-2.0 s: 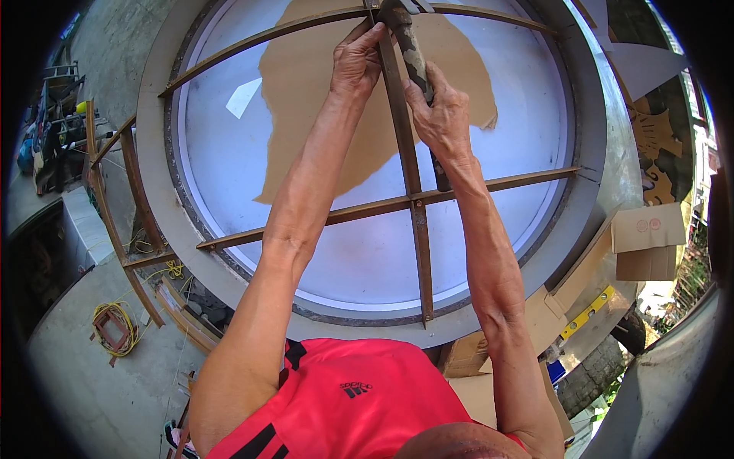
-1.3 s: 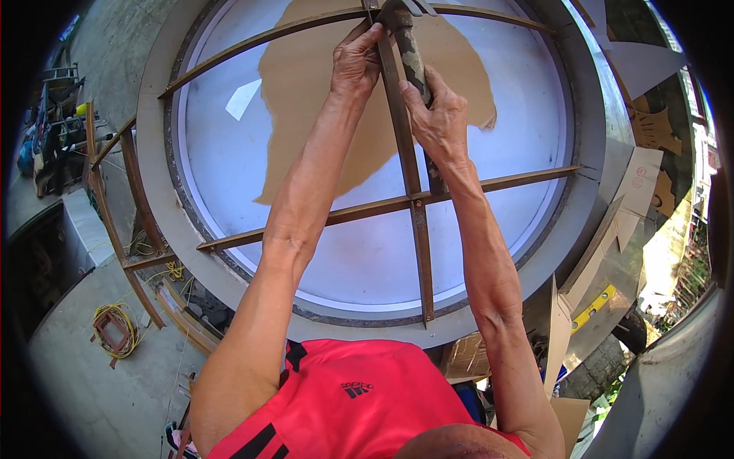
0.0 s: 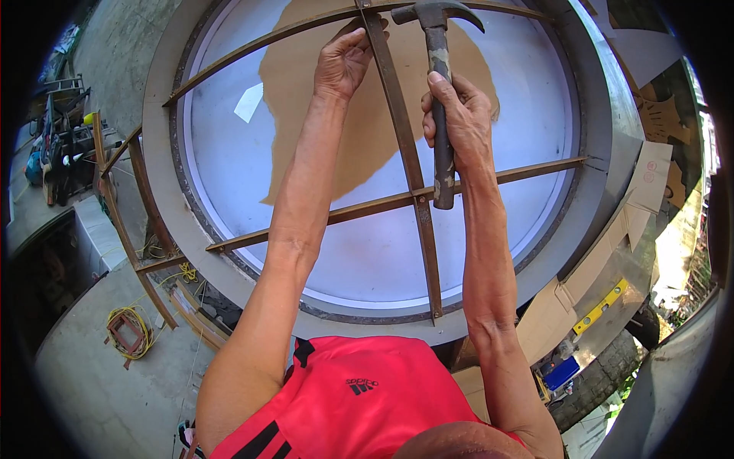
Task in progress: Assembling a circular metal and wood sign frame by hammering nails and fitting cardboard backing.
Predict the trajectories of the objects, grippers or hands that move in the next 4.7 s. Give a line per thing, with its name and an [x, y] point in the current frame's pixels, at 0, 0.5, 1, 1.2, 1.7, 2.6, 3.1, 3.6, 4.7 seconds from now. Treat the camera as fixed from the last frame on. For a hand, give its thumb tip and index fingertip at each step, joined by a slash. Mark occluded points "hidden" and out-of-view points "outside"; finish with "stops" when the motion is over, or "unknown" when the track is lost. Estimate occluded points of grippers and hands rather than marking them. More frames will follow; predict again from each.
claw hammer with worn dark handle: [440, 87] [451, 97] [462, 107] [457, 109] [514, 198] [549, 296] [529, 292] [523, 299] [544, 314]
left hand: [361, 32]/[372, 18] [358, 29]/[367, 18] [359, 25]/[368, 13] [361, 23]/[374, 15] [372, 121]/[373, 118] [316, 278]/[309, 263] [312, 274]/[310, 263] [310, 275]/[308, 266] [294, 260]/[295, 245]

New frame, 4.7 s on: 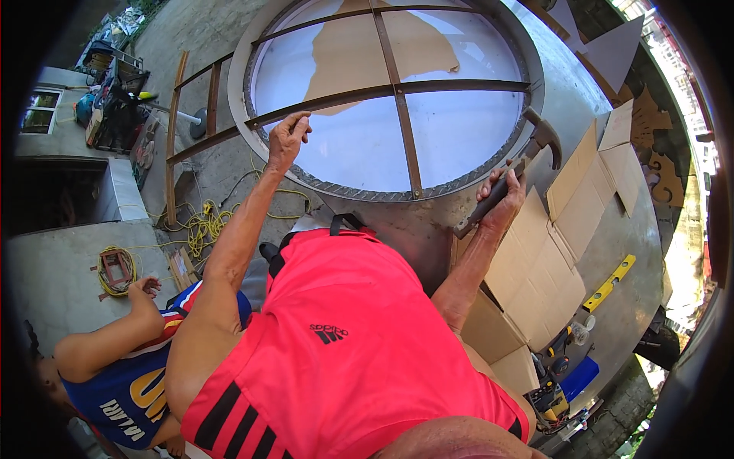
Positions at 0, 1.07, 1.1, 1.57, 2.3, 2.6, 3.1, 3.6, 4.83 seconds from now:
claw hammer with worn dark handle: [515, 170] [432, 52] [431, 50] [416, 42] [371, 32] [372, 31] [410, 40] [503, 116] [520, 200]
left hand: [308, 120]/[312, 117] [365, 20]/[376, 24] [364, 20]/[376, 23] [368, 20]/[375, 18] [380, 22]/[390, 21] [381, 22]/[388, 22] [381, 29]/[389, 33] [377, 58]/[377, 65] unknown
right hand: [514, 171]/[510, 163] [427, 48]/[425, 53] [426, 47]/[424, 52] [412, 39]/[409, 46] [373, 43]/[377, 30] [372, 43]/[376, 31] [397, 43]/[410, 41] [500, 114]/[500, 108] [522, 204]/[517, 188]

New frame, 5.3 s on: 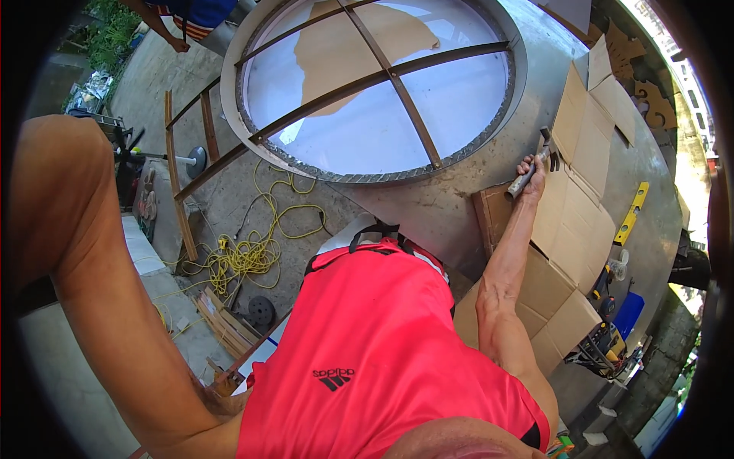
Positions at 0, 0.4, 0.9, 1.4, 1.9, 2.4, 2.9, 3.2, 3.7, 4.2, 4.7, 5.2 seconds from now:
claw hammer with worn dark handle: [532, 168] [529, 146] [516, 143] [515, 145] [514, 145] [515, 144] [515, 146] [514, 146] [515, 147] [512, 144] [514, 147] [532, 154]
right hand: [539, 154]/[533, 155] [535, 133]/[531, 136] [518, 134]/[516, 134] [523, 149]/[520, 149] [520, 150]/[518, 151] [519, 148]/[517, 148] [519, 160]/[517, 161] [520, 164]/[519, 164] [515, 147]/[513, 147] [505, 135]/[504, 135] [510, 137]/[509, 136] [530, 139]/[529, 141]

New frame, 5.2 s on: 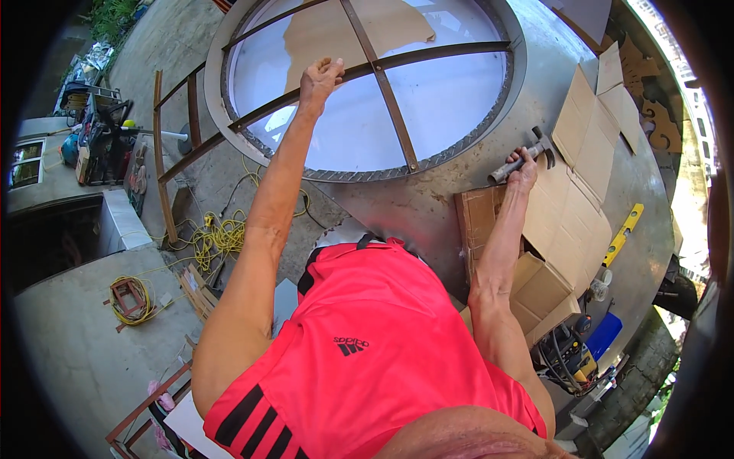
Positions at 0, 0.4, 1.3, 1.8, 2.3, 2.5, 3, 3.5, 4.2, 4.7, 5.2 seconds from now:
claw hammer with worn dark handle: [523, 161] [534, 158] [525, 159] [511, 150] [494, 138] [480, 124] [456, 102] [464, 117] [449, 92] [414, 35] [389, 21]
left hand: [341, 62]/[334, 63] [376, 62]/[362, 40] [363, 30]/[354, 37] [373, 39]/[375, 45] [366, 27]/[369, 36] [367, 26]/[373, 36] [362, 29]/[375, 42] [359, 33]/[371, 44] [364, 24]/[372, 35] [370, 27]/[372, 35] [370, 28]/[371, 35]
right hand: [523, 146]/[522, 147] [529, 154]/[528, 158] [533, 161]/[520, 158] [514, 153]/[503, 151] [497, 139]/[486, 138] [483, 126]/[473, 126] [458, 103]/[449, 111] [469, 116]/[456, 122] [452, 83]/[442, 96] [411, 23]/[409, 37] [384, 7]/[382, 18]

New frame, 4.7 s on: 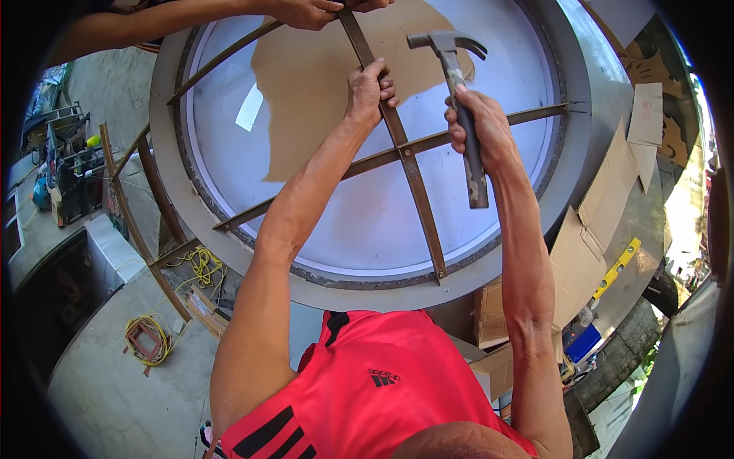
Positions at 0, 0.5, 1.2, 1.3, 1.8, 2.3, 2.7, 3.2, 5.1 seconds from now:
claw hammer with worn dark handle: [461, 106] [418, 60] [410, 50] [408, 49] [458, 97] [473, 167] [469, 173] [472, 168] [515, 211]
left hand: [383, 58]/[386, 71] [384, 63]/[386, 73] [384, 63]/[384, 76] [383, 63]/[384, 76] [381, 59]/[384, 69] [378, 55]/[382, 68] [379, 57]/[382, 68] [379, 59]/[382, 71] [390, 122]/[385, 140]
right hand: [460, 85]/[451, 103] [410, 35]/[406, 52] [400, 26]/[397, 42] [399, 27]/[395, 43] [449, 72]/[445, 93] [472, 151]/[466, 171] [468, 157]/[462, 180] [473, 159]/[466, 181] [520, 210]/[502, 217]

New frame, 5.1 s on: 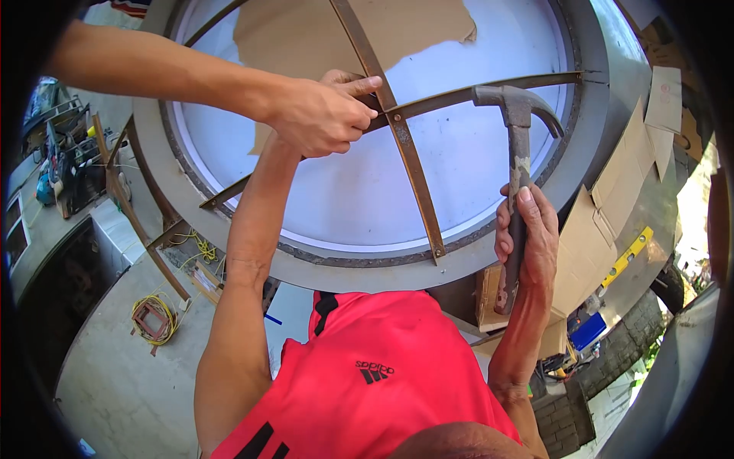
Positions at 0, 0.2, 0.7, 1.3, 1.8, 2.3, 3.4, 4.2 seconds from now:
claw hammer with worn dark handle: [520, 186] [557, 277] [554, 395] [554, 327] [570, 236] [565, 194] [554, 169] [554, 169]
left hand: [378, 85]/[374, 105] [366, 69]/[375, 84] [331, 131]/[330, 124] [360, 228]/[353, 218] [358, 218]/[350, 207] [357, 227]/[350, 219] [360, 233]/[353, 226] [363, 238]/[359, 233]
right hand: [526, 185]/[505, 192] [547, 227]/[524, 225] [562, 298]/[550, 285] [568, 255]/[557, 253] [574, 176]/[571, 178] [554, 141]/[555, 145] [549, 128]/[533, 124] [550, 130]/[540, 128]

